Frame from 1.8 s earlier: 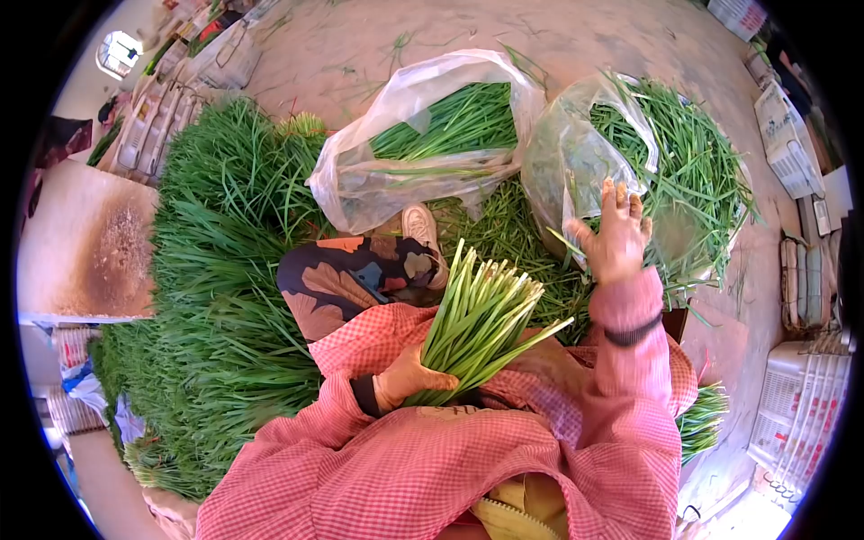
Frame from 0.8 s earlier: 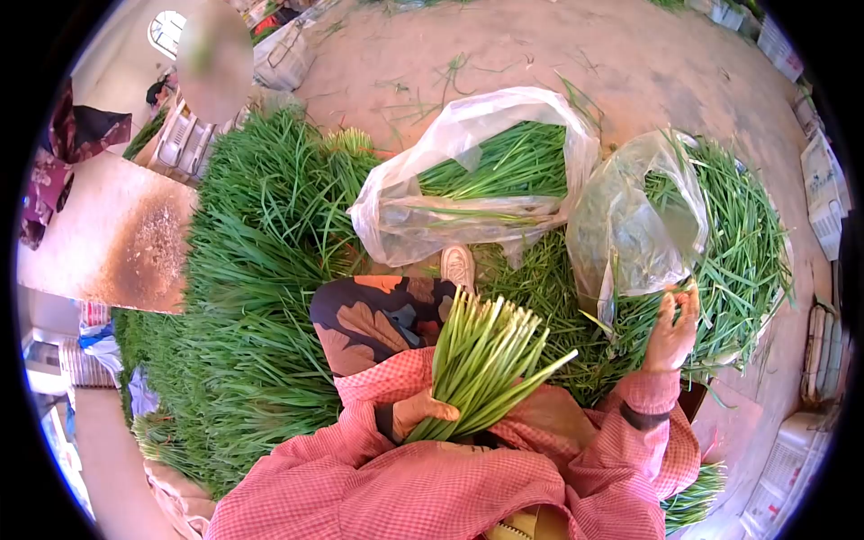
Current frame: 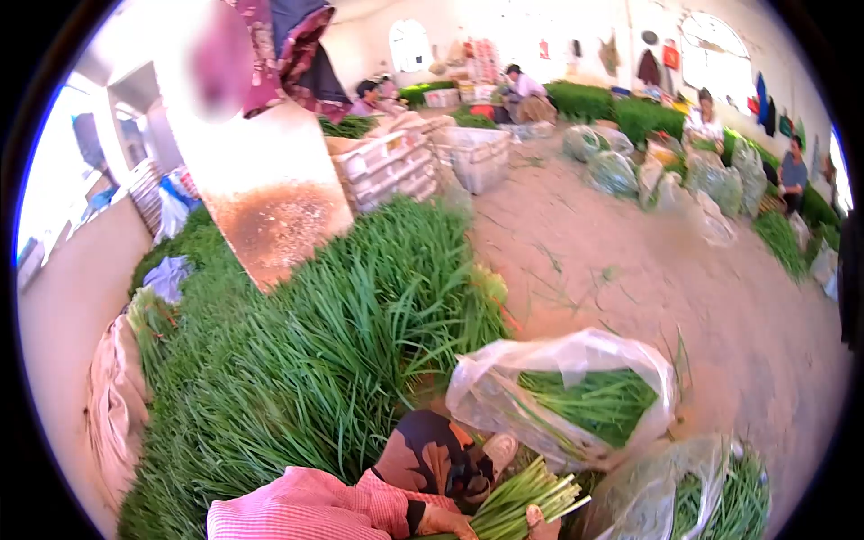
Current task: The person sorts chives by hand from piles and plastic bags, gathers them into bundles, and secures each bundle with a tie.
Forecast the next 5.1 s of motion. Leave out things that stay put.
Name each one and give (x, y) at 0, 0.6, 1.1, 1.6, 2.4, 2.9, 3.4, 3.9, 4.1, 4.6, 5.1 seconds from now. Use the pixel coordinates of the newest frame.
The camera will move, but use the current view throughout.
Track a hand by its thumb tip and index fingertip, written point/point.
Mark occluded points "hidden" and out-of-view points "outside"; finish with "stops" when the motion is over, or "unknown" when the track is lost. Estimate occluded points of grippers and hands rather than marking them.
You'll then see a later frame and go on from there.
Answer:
large bunch of chives: (520, 502) (548, 484) (546, 459) (599, 458) (556, 525) hidden hidden hidden hidden hidden hidden
left hand: outside/(509, 527) (527, 528)/(546, 505) (550, 525)/(566, 498) outside/(564, 504) (645, 459)/(659, 457) (635, 508)/(651, 512) outside (631, 524)/(644, 504) (596, 450)/(609, 440) (521, 421)/(545, 399) (507, 418)/(510, 414)
right hand: (536, 502)/(546, 481) (631, 475)/(608, 447) (659, 482)/(651, 455) (550, 494)/(577, 478) (527, 537)/(555, 522) unknown

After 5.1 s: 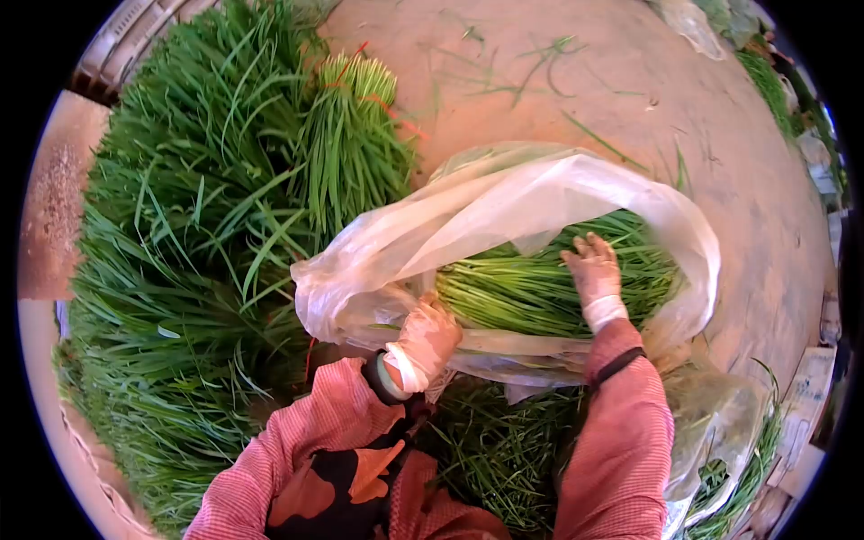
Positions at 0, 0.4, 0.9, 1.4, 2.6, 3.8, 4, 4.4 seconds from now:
small bunch of chives: hidden hidden (551, 295) (544, 303) (648, 333) outside outside outside
translucent white plastic bag of chives: (506, 263) (500, 270) (496, 267) (498, 271) (528, 263) (563, 396) stops
left hand: (435, 331)/(440, 318) (436, 350)/(435, 344) (437, 355)/(434, 354) (437, 357)/(435, 356) (489, 320)/(500, 282) outside outside outside
right hand: (571, 264)/(567, 256) (568, 278)/(562, 254) (496, 283)/(489, 262) (468, 314)/(457, 288) (661, 319)/(660, 304) outside outside outside

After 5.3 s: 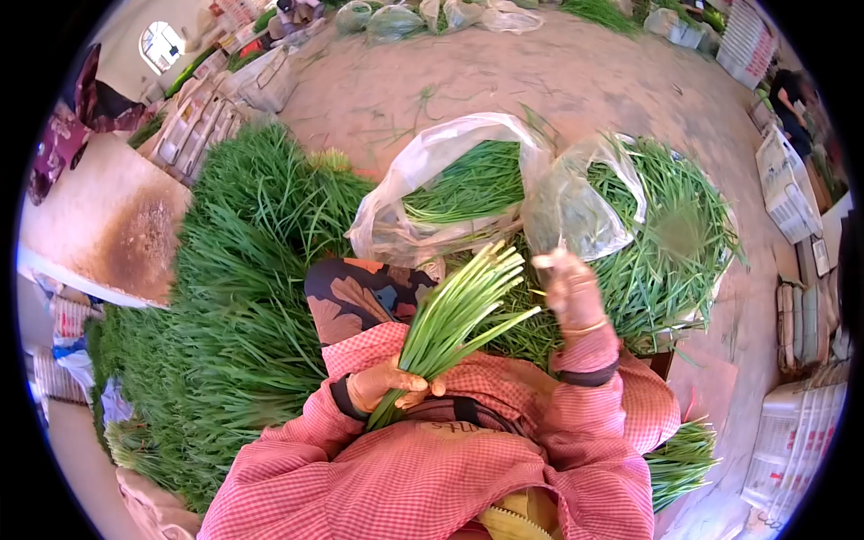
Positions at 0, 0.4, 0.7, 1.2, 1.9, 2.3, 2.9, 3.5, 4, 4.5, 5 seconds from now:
small bunch of chives: (443, 328) (465, 331) (445, 328) (468, 316) (451, 312) (441, 317) (447, 326) (445, 327) (476, 207) (526, 275) (536, 304)
left hand: (422, 383)/(447, 369) (444, 405)/(463, 365) (452, 330)/(466, 281) (485, 332)/(496, 311) (474, 320)/(482, 297) (465, 323)/(480, 297) (465, 321)/(489, 304) (469, 338)/(496, 318) (483, 118)/(500, 111) (511, 210)/(551, 195) (475, 221)/(477, 156)
right hand: (562, 253)/(551, 257) (507, 291)/(479, 269) (477, 283)/(465, 267) (494, 269)/(487, 245) (533, 243)/(545, 225) (595, 226)/(599, 224) (501, 282)/(493, 279) (564, 249)/(588, 207) (500, 337)/(500, 306) (501, 304)/(513, 265) (503, 344)/(495, 300)

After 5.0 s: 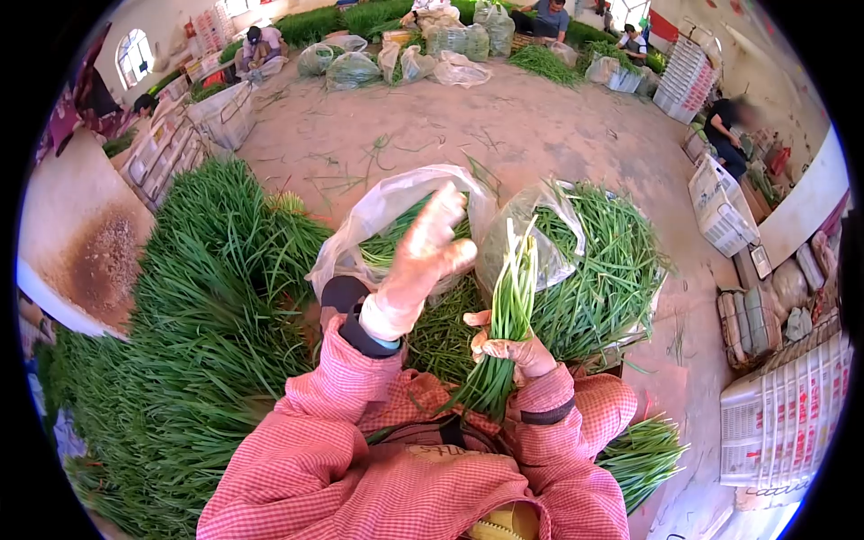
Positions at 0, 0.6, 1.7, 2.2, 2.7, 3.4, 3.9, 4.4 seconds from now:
small bunch of chives: (509, 317) (512, 308) (521, 322) (513, 327) (511, 293) (570, 267) (690, 487) hidden
left hand: (469, 247)/(467, 198) (506, 256)/(511, 248) (550, 308)/(554, 289) (541, 313)/(545, 307) (536, 245)/(547, 239) (615, 190)/(631, 182) (727, 397)/(712, 375) (652, 471)/(653, 420)
right hand: (487, 349)/(471, 320) (493, 337)/(488, 311) (505, 350)/(516, 320) (573, 252)/(558, 232) (485, 322)/(509, 286) (541, 291)/(582, 251) (677, 481)/(679, 477) (644, 467)/(661, 475)

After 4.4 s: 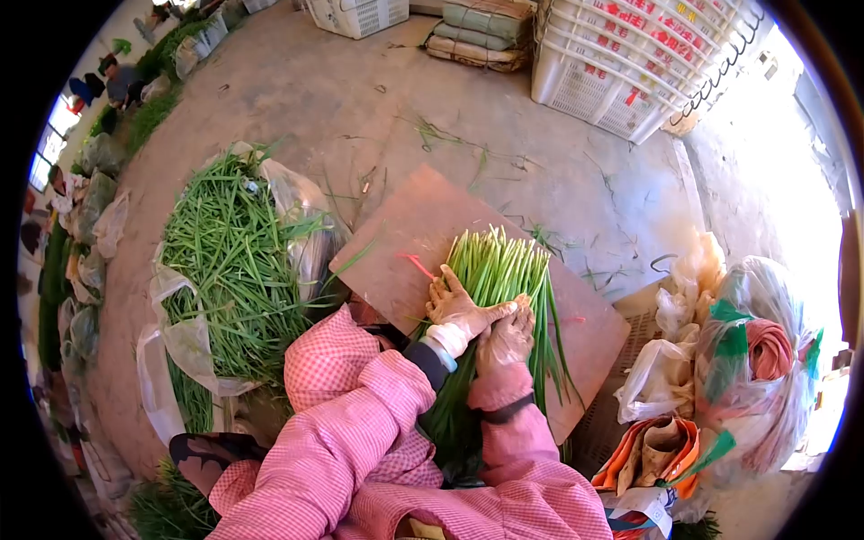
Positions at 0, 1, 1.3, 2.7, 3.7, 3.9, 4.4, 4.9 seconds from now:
large bunch of chives: (493, 304) (484, 335) (483, 338) (442, 339) stops
red tie: (420, 265) (420, 265) (420, 265) (547, 298) (450, 289) stops
left hand: (508, 306)/(440, 264) (504, 307)/(434, 266) (501, 307)/(428, 268) (432, 276)/(430, 275) (443, 285)/(445, 277) stops
right hand: (492, 318)/(526, 295) (553, 330)/(552, 329) (551, 333)/(555, 330) (538, 312)/(536, 304) (458, 298)/(459, 292) stops

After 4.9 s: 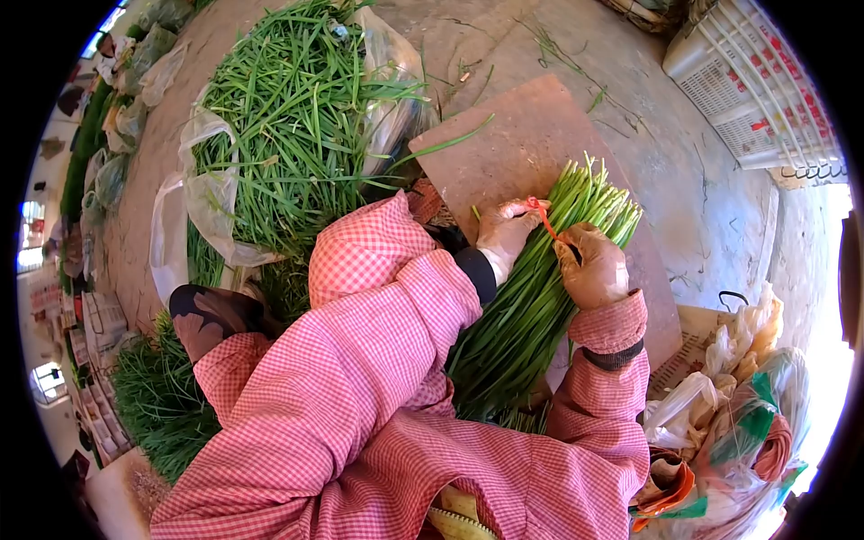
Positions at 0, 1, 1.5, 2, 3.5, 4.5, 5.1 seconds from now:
large bunch of chives: (536, 294) (547, 301) hidden hidden (549, 220) (569, 205) (672, 133)
red tie: (544, 219) (573, 245) hidden hidden (510, 238) (520, 172) (518, 183)
left hand: (540, 211)/(546, 206) (560, 240)/(562, 233) (595, 257)/(571, 199) unknown
right hand: (564, 246)/(564, 239) (569, 262)/(579, 231) (418, 193)/(413, 176) unknown

